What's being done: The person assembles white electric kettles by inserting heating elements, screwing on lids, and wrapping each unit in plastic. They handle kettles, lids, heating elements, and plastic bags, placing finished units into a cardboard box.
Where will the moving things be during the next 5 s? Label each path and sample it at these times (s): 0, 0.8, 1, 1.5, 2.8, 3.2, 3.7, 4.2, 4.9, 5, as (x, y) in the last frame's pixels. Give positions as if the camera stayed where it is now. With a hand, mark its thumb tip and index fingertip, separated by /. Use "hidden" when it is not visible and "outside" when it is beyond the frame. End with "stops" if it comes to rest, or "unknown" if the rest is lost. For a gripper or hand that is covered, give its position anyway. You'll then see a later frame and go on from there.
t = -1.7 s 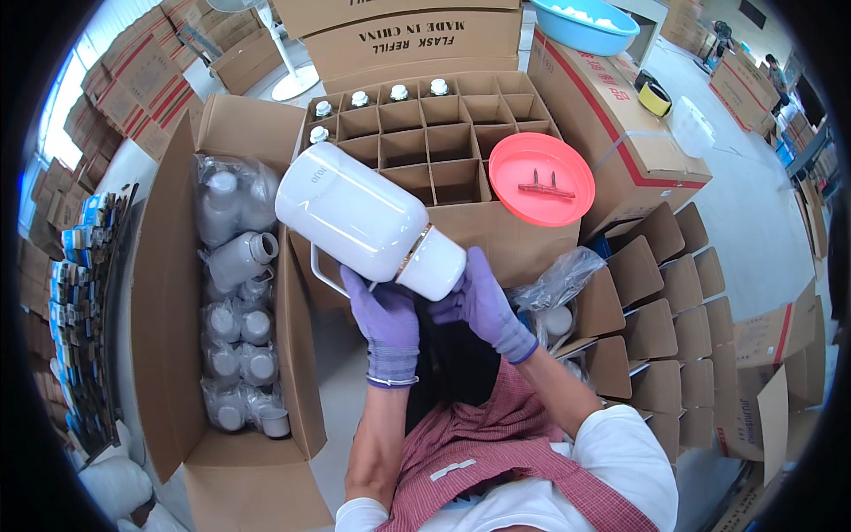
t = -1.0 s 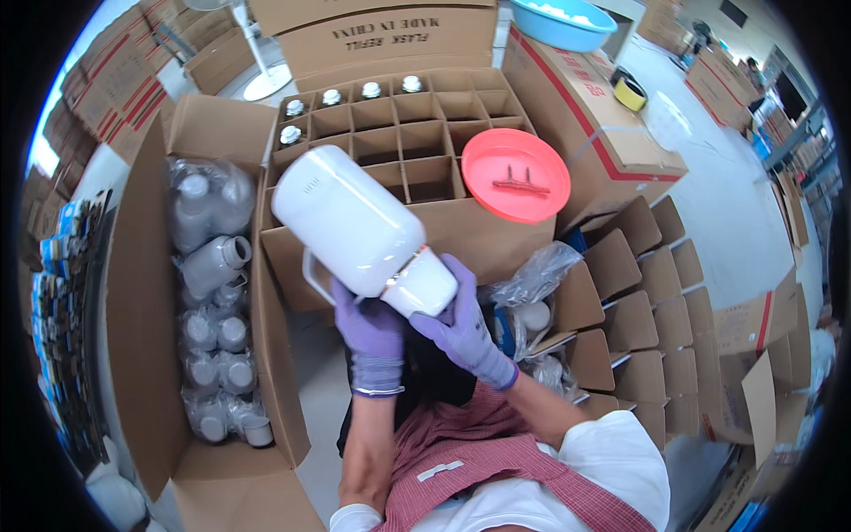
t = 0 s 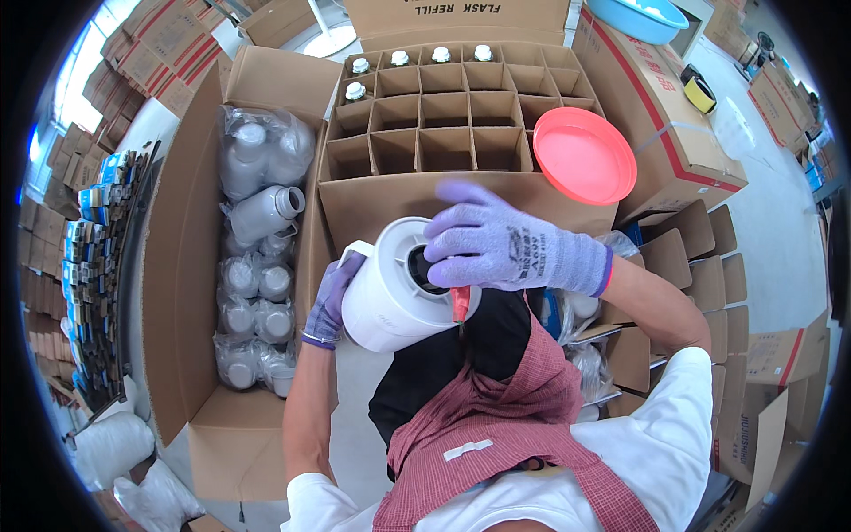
white kettle with handle: (403, 289) (432, 323) (431, 345) (465, 338) (466, 335) (466, 335) (466, 335) (466, 351) (642, 282) (709, 319)
white cup-shaped lid: hidden hidden hidden (470, 411) (470, 411) (470, 411) (470, 411) (470, 411) (642, 357) hidden
red two-pronged wrench: (460, 286) (507, 287) (511, 350) (577, 129) (579, 155) stops
clear plastic bag: (290, 146) (290, 146) (290, 146) (290, 146) (353, 110) (424, 117) (476, 219) (518, 287) (636, 244) (725, 314)
left hand: (356, 250)/(379, 262) (394, 298)/(410, 294) (406, 314)/(421, 310) (419, 395)/(419, 370) (340, 88)/(357, 75) (386, 189)/(379, 145) (395, 264)/(411, 254) (418, 370)/(409, 332) (577, 341)/(587, 303) (583, 456)/(607, 445)
right hand: (453, 283)/(437, 270) (505, 296)/(485, 297) (511, 335)/(491, 327) (577, 140)/(578, 132) (364, 145)/(372, 122) (456, 58)/(435, 75) (506, 236)/(508, 207) (510, 350)/(510, 326) (617, 370)/(669, 349) (689, 400)/(716, 392)

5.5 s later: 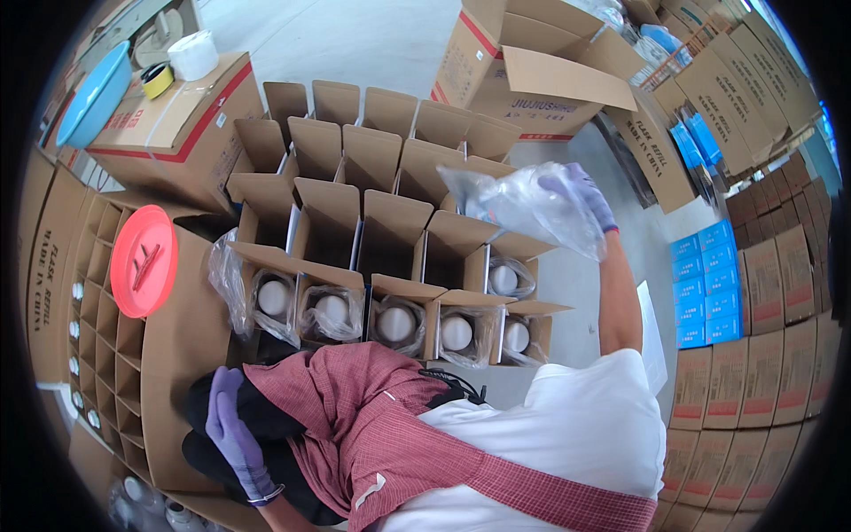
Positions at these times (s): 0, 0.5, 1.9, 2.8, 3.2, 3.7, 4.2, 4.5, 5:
white kettle with handle: (532, 206) (499, 191) hidden hidden hidden hidden hidden hidden hidden
clear plastic bag: (521, 206) (494, 190) hidden hidden hidden hidden hidden hidden hidden
white kettle with handle: (183, 519) (183, 519) (181, 520) (294, 453) (288, 437) (298, 438) (296, 430) stops
round white base cap with black center: hidden hidden hidden (249, 471) (231, 450) (225, 459) (156, 449) (122, 349) (121, 349)
left hand: (220, 394)/(222, 370) (196, 462)/(193, 441) (194, 513)/(188, 502) (220, 494)/(220, 462) (228, 503)/(229, 482) (270, 481)/(213, 456) (190, 458)/(151, 454) (138, 407)/(117, 406) unknown
right hand: (545, 185)/(551, 173) (511, 177)/(509, 154) (177, 458)/(137, 435) (262, 451)/(248, 453) (226, 409)/(212, 408) (253, 466)/(201, 452) (168, 448)/(142, 434) (120, 359)/(117, 333) (93, 292)/(84, 276)

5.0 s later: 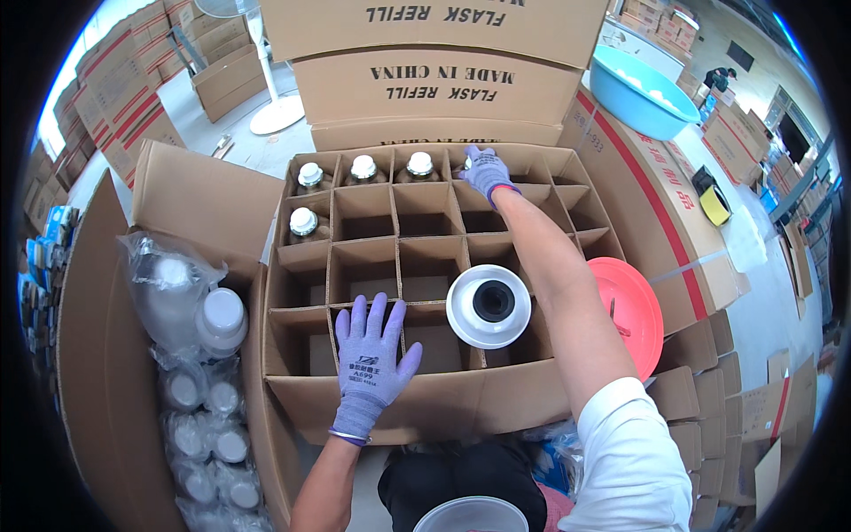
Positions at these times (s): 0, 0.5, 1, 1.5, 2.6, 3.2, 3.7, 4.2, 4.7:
white kettle with handle: (471, 517) (471, 517) (471, 517) outside outside (424, 509) outside outside outside
round white base cap with black center: (488, 306) (488, 306) (488, 306) (488, 306) (488, 306) (488, 306) (488, 306) (437, 414) outside
silver glass flask liner: (473, 165) (483, 198) (453, 525) hidden (477, 531) hidden hidden outside outside
right hand: (461, 175)/(469, 151) (540, 162)/(539, 131) (538, 484)/(524, 461) outside outside (630, 509)/(617, 496) (538, 284)/(545, 284) (449, 405)/(433, 397) (454, 526)/(456, 517)

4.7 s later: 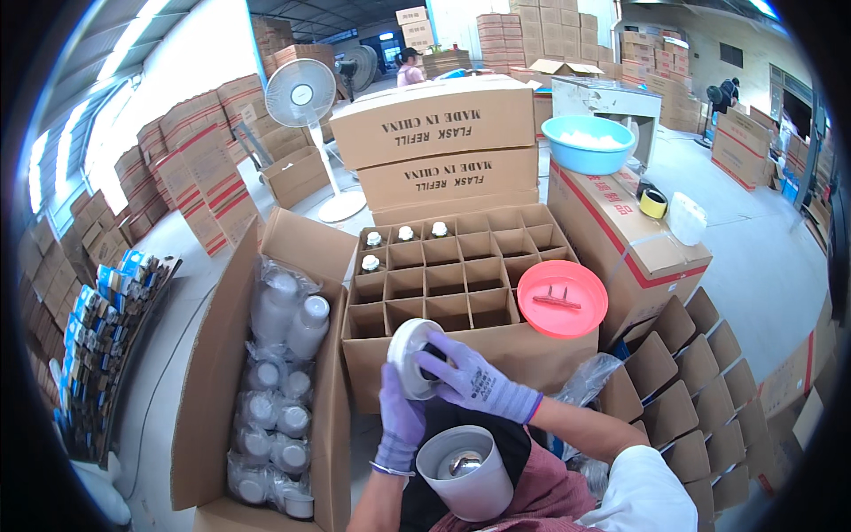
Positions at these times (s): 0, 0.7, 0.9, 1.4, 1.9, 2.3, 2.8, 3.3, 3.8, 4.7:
red two-pronged wrench: (557, 301) (557, 301) (557, 301) (557, 301) (557, 301) (557, 301) (557, 301) (557, 301) (544, 299) (534, 459)
white kettle with handle: (465, 475) (475, 477) (470, 485) (477, 482) (520, 462) (508, 468) (508, 437) (502, 420) (463, 380) (487, 528)
round white base cap with black center: (416, 359) (461, 452) (452, 460) (458, 459) hidden hidden hidden hidden (489, 352) (505, 517)
left hand: (388, 367)/(417, 354) (455, 473)/(467, 439) (449, 490)/(459, 455) (462, 488)/(461, 449) (471, 449)/(477, 430) (480, 473)/(481, 452) (477, 426)/(487, 415) (475, 414)/(484, 402) (410, 369)/(421, 366) (474, 467)/(493, 471)
right hand: (434, 382)/(426, 338) (464, 430)/(454, 419) (455, 445)/(448, 429) (457, 433)/(439, 437) (543, 477)/(542, 445) (545, 438)/(530, 430) (543, 404)/(542, 379) (545, 370)/(519, 373) (537, 316)/(535, 302) (534, 472)/(510, 472)

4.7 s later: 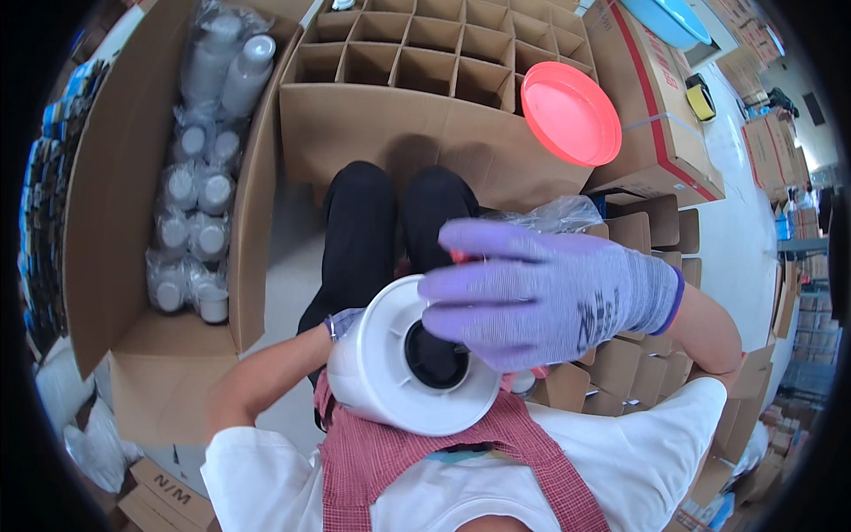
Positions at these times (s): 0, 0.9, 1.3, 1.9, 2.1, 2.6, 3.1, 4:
red two-pronged wrench: (499, 313) (500, 331) (518, 191) (481, 126) (489, 132) (474, 165) (456, 241) (586, 121)
white kettle with handle: (406, 362) (413, 311) (404, 186) (265, 116) (341, 162) (347, 196) (352, 234) (316, 117)
round white base cap with black center: (429, 355) (456, 300) (376, 192) (285, 65) (370, 140) (368, 193) (375, 235) hidden
left hand: (406, 280)/(427, 291) (374, 267)/(388, 271) (318, 157)/(328, 149) (239, 154)/(236, 142) (253, 132)/(268, 136) (269, 157)/(287, 161) (303, 179)/(316, 180) (289, 151)/(277, 121)
right hand: (500, 339)/(471, 334) (487, 337)/(499, 310) (506, 154)/(498, 179) (448, 136)/(437, 122) (462, 132)/(446, 111) (450, 181)/(436, 152) (444, 220)/(432, 202) (580, 122)/(590, 111)

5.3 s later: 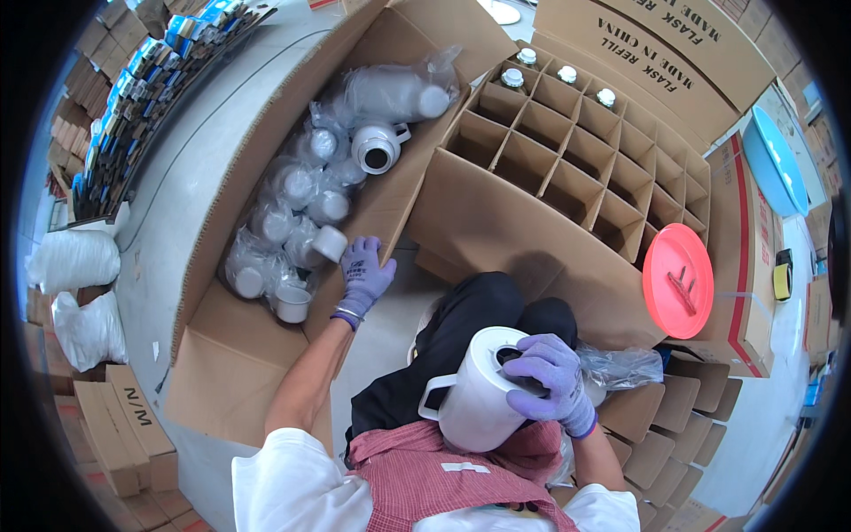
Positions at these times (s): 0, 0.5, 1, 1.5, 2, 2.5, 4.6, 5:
white kettle with handle: (489, 392) (482, 389) (501, 394) (498, 397) (561, 319) (528, 282) (495, 414) (507, 413)
round white base cap with black center: (513, 363) (507, 358) (525, 364) (513, 353) (531, 251) hidden hidden hidden
white cup-shaped lid: (330, 243) (333, 230) (489, 223) (611, 388) (582, 399) (553, 383) hidden hidden
clear plastic bag: (399, 90) (399, 90) (399, 90) (399, 90) (399, 90) (399, 90) (564, 355) (533, 414)
left hand: (386, 259)/(377, 246) (343, 251)/(326, 231) (447, 245)/(455, 241) (446, 376)/(451, 358) (456, 295)/(475, 309) (450, 268)/(455, 292) (455, 362)/(467, 327) (452, 383)/(450, 341)
right hand: (507, 400)/(511, 371) (517, 394)/(514, 362) (515, 306)/(561, 215) (599, 402)/(638, 358) (612, 360)/(594, 345) (603, 365)/(555, 368) (536, 394)/(566, 369) (517, 433)/(564, 410)

